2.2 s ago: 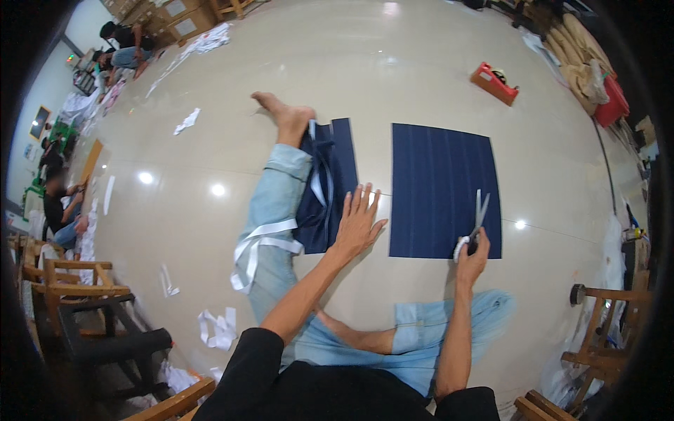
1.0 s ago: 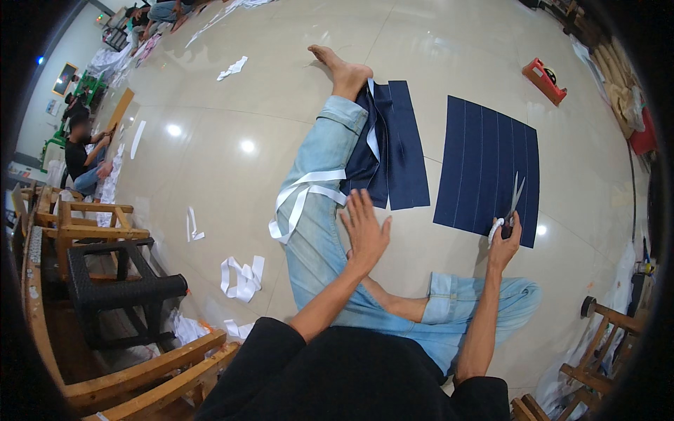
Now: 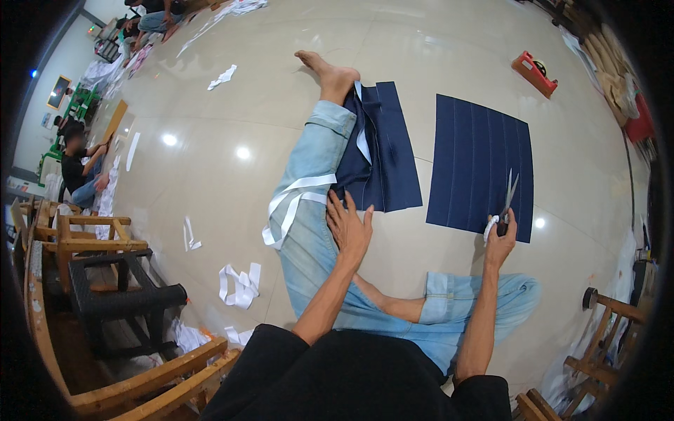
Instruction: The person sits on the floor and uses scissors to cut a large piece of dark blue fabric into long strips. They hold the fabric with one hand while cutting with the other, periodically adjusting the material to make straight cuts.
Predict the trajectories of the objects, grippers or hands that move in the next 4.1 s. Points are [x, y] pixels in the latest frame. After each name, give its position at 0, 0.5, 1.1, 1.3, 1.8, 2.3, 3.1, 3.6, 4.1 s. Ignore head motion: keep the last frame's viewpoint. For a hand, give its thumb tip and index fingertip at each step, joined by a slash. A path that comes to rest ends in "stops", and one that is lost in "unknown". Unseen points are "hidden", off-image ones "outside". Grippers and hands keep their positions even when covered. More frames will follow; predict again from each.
scissors with white-wrapped handle: [503, 213] [503, 212] [503, 212] [503, 212] [503, 212] [502, 213] [503, 213] [506, 210] [439, 225]
right hand: [495, 221]/[510, 209] [495, 220]/[511, 209] [493, 219]/[508, 209] [493, 221]/[509, 209] [494, 221]/[509, 209] [494, 222]/[508, 209] [492, 220]/[508, 210] [495, 221]/[511, 209] [436, 239]/[446, 219]

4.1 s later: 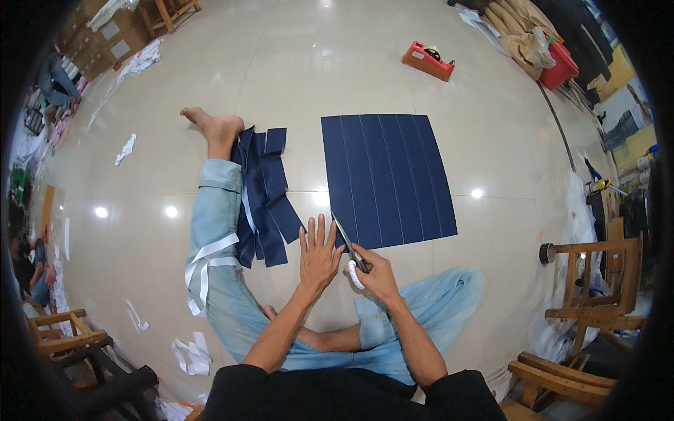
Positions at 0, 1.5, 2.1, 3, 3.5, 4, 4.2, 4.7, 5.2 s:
scissors with white-wrapped handle: [351, 252] [410, 224] [424, 198] [346, 274] [349, 272] [347, 272] [346, 272] [346, 274] [343, 256]
dark blue fabric sheet with chalk lines: [389, 178] [386, 181] [367, 168] [364, 174] stops
left hand: [342, 246]/[334, 222] [349, 169]/[342, 145] [338, 234]/[330, 208] [326, 261]/[319, 237] [327, 262]/[319, 237] unknown
right hand: [352, 266]/[357, 242] [400, 235]/[417, 221] [416, 211]/[432, 196] [343, 289]/[347, 270] [344, 286]/[349, 266] [342, 286]/[347, 266] [341, 286]/[347, 266] [341, 288]/[346, 268] [338, 269]/[343, 252]

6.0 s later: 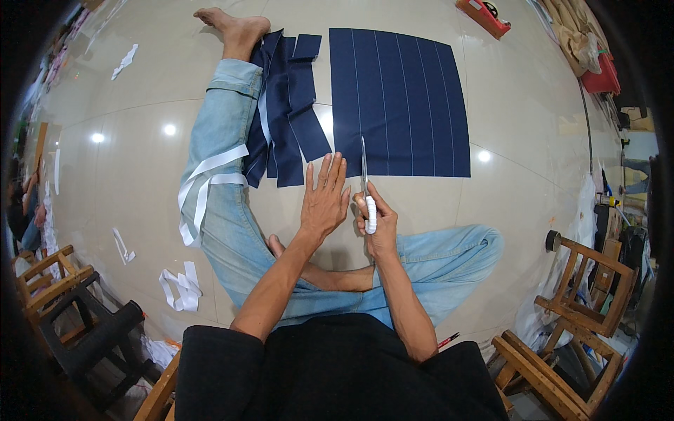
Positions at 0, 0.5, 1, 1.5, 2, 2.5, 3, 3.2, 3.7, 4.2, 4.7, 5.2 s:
scissors with white-wrapped handle: [366, 187] [368, 177] [367, 166] [366, 167] [367, 152] [366, 147] [366, 141] [365, 131] [363, 129] [364, 117] [364, 112] [364, 102]
right hand: [359, 202]/[367, 182] [361, 189]/[367, 173] [360, 179]/[366, 162] [358, 179]/[365, 163] [360, 163]/[365, 150] [357, 157]/[364, 144] [359, 149]/[364, 137] [358, 138]/[364, 128] [355, 138]/[362, 127] [359, 124]/[363, 116] [354, 118]/[361, 111] [357, 106]/[362, 101]

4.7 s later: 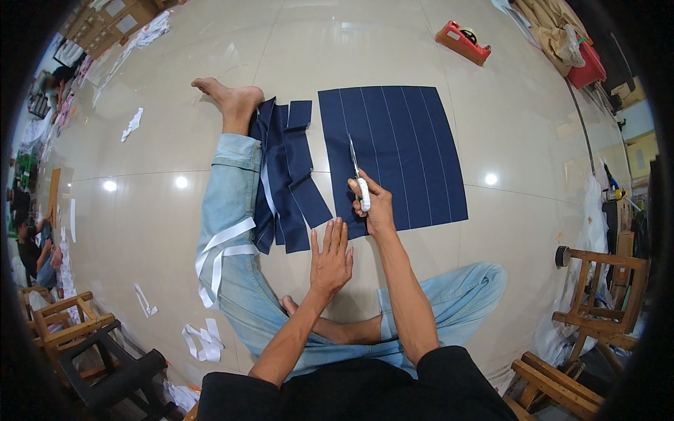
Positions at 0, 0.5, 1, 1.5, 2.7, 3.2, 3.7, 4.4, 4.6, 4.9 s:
scissors with white-wrapped handle: [358, 175] [357, 164] [357, 159] [356, 149] [353, 130] [352, 127] [350, 119] stops
right hand: [349, 183]/[356, 173] [351, 171]/[356, 162] [348, 166]/[354, 158] [349, 154]/[354, 148] [344, 135]/[350, 131] [344, 130]/[350, 127] [340, 123]/[348, 120] [339, 119]/[347, 116] stops

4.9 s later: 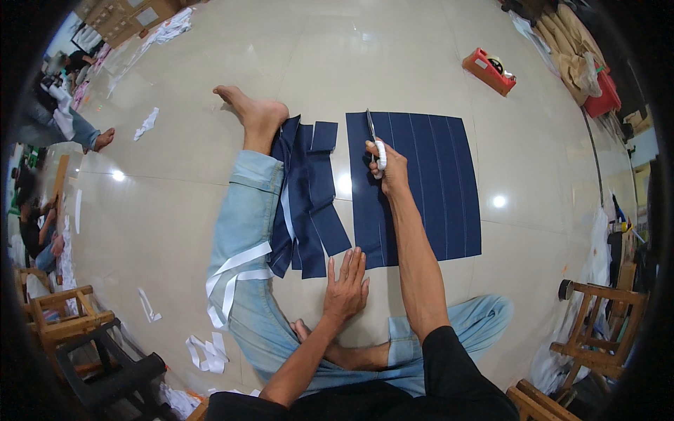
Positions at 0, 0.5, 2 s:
scissors with white-wrapped handle: [375, 141] [412, 254] [397, 291]
left hand: [366, 282]/[362, 255] [373, 276]/[372, 250] [377, 281]/[378, 255]
right hand: [369, 142]/[373, 139] [419, 261]/[412, 246] [390, 304]/[395, 285]

